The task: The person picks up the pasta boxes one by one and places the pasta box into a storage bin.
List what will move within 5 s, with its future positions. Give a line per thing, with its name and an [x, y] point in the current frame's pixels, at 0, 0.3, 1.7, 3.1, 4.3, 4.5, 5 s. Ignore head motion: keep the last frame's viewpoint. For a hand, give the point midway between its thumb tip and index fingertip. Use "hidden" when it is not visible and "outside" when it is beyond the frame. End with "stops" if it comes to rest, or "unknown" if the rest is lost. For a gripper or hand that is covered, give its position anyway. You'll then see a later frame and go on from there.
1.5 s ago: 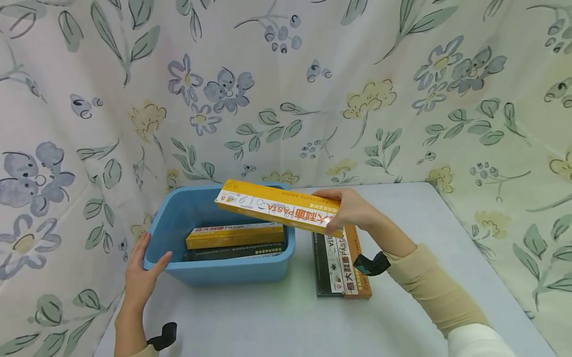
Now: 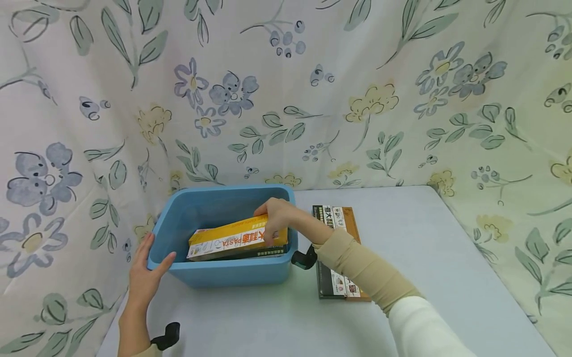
yellow pasta box: [236, 237] [231, 240] [221, 243] [235, 253] stops
right hand: [258, 231] [250, 233] [237, 235] [268, 218] [358, 253] [362, 269] [356, 284]

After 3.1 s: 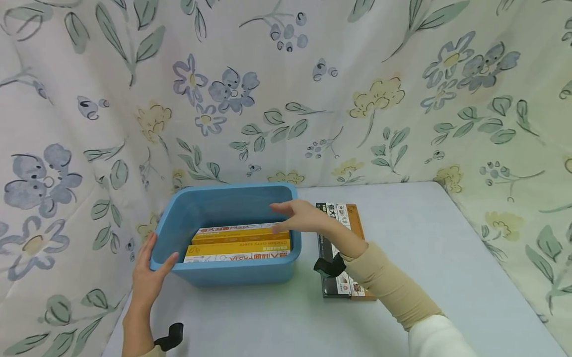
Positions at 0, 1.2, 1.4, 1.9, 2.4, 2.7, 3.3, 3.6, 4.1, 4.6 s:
brown pasta box: [354, 230] [354, 230] [354, 230] [360, 245] [361, 249] [363, 250] [366, 251] [368, 251] [369, 253] [372, 243]
right hand: [270, 218] [362, 252] [366, 268] [360, 284] [366, 290] [371, 289] [371, 286] [375, 284] [380, 281] [385, 270]

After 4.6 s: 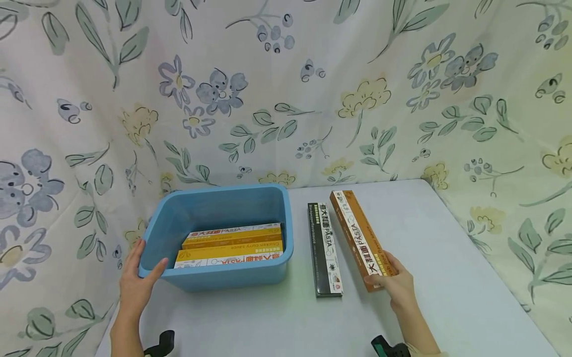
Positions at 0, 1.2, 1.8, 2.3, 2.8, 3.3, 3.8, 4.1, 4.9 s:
brown pasta box: [361, 239] [348, 205] [326, 200] [294, 203] [255, 211] [234, 224] [226, 227] [224, 227] [220, 226]
right hand: [377, 267] [370, 236] [351, 232] [323, 227] [288, 223] [257, 219] [239, 220] [235, 220] [233, 217]

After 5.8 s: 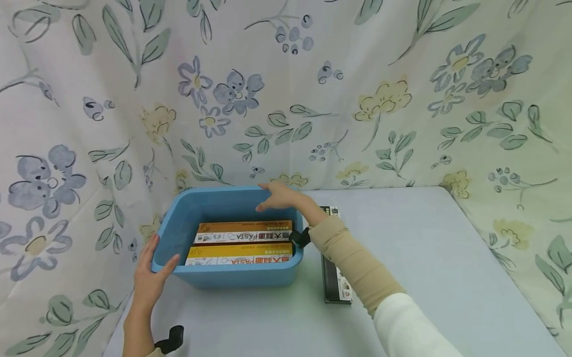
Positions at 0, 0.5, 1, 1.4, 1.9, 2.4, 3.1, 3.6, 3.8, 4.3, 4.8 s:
black pasta box: [335, 275] [335, 275] [335, 275] [335, 275] [335, 275] [336, 252] [335, 252] [336, 252] [336, 251] [343, 245] [350, 235]
right hand: [256, 196] [305, 173] [365, 198] [375, 240] [353, 266] [337, 276] [337, 275] [338, 275] [338, 273] [345, 267] [354, 257]

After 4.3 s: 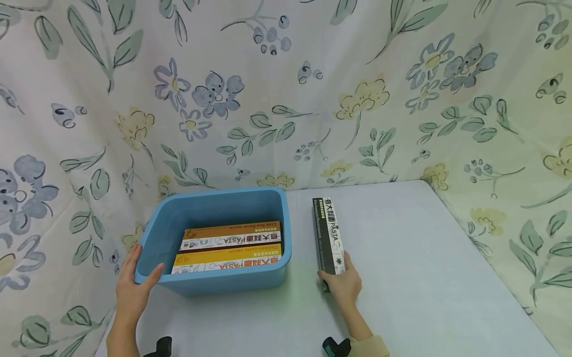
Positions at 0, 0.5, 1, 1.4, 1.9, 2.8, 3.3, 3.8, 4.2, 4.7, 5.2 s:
black pasta box: [329, 243] [335, 232] [335, 225] [331, 221] [323, 215] [286, 207] [253, 212] [237, 228] [231, 245] [222, 249] [219, 250]
right hand: [333, 264] [341, 254] [343, 247] [341, 245] [336, 241] [309, 231] [285, 228] [271, 231] [259, 238] [245, 243] [234, 244]

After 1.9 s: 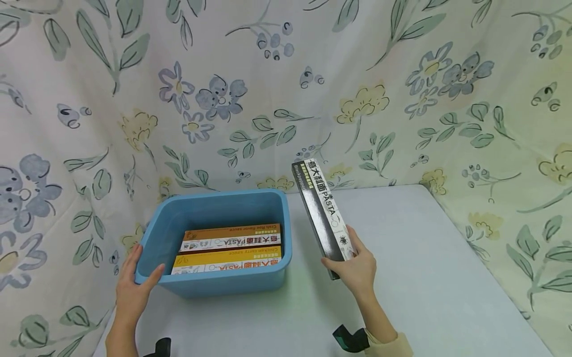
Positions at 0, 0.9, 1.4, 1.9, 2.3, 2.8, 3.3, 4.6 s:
black pasta box: [324, 216] [288, 208] [256, 212] [240, 228] [234, 245] [225, 249] [222, 250] hidden
right hand: [336, 244] [309, 232] [286, 230] [272, 232] [260, 240] [246, 244] [235, 245] unknown

